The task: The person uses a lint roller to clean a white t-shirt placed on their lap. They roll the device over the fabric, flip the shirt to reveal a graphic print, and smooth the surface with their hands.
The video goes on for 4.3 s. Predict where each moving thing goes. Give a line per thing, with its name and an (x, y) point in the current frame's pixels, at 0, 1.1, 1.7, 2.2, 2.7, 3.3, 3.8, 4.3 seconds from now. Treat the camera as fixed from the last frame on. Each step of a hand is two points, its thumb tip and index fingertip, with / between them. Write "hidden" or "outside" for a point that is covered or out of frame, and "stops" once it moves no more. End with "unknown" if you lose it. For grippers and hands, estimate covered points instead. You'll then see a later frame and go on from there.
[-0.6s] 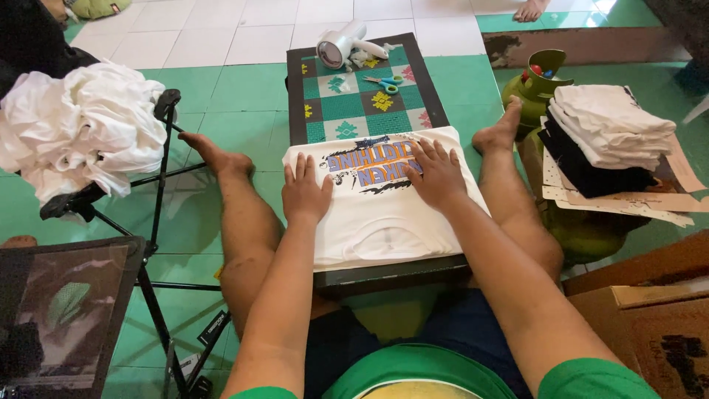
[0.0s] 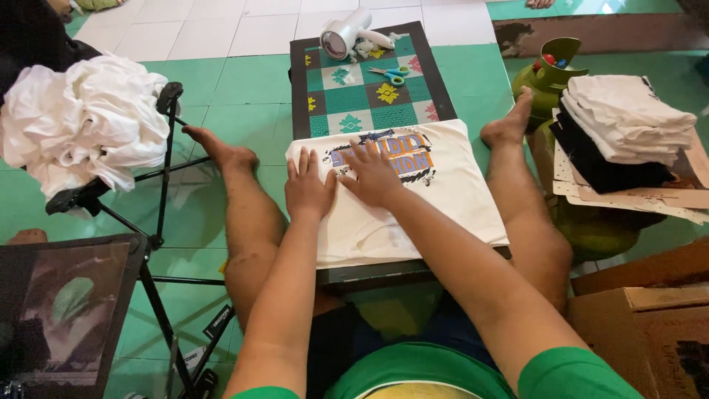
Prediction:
left hand: (333, 173)/(312, 155) (333, 174)/(313, 155) (333, 174)/(313, 155) (333, 174)/(313, 155) (333, 175)/(313, 155) (333, 174)/(313, 155) (335, 169)/(315, 153) (382, 145)/(379, 131)
right hand: (340, 176)/(344, 153) (394, 160)/(405, 140) (387, 158)/(401, 139) (351, 181)/(355, 159) (385, 168)/(393, 146) (391, 158)/(401, 112) (401, 222)/(396, 236) (409, 277)/(393, 281)

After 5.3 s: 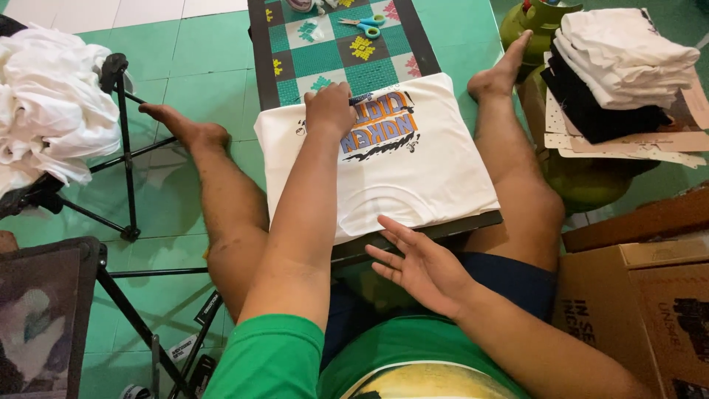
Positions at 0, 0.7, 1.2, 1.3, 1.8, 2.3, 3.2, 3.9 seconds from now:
white t-shirt with graphic print: (377, 161) (377, 161) (375, 162) (374, 161) (374, 160) (359, 134) (348, 106) (344, 105)
left hand: (349, 106)/(347, 100) (346, 107)/(350, 97) (344, 105)/(344, 104) (343, 101)/(344, 101) (337, 79)/(338, 81) (245, 20)/(258, 36) outside/(31, 120) (165, 156)/(184, 159)
right hand: (404, 229)/(379, 216) (396, 219)/(378, 205) (389, 210)/(373, 199) (397, 208)/(377, 198) (426, 193)/(413, 187) (472, 102)/(516, 39) outside (497, 47)/(542, 5)

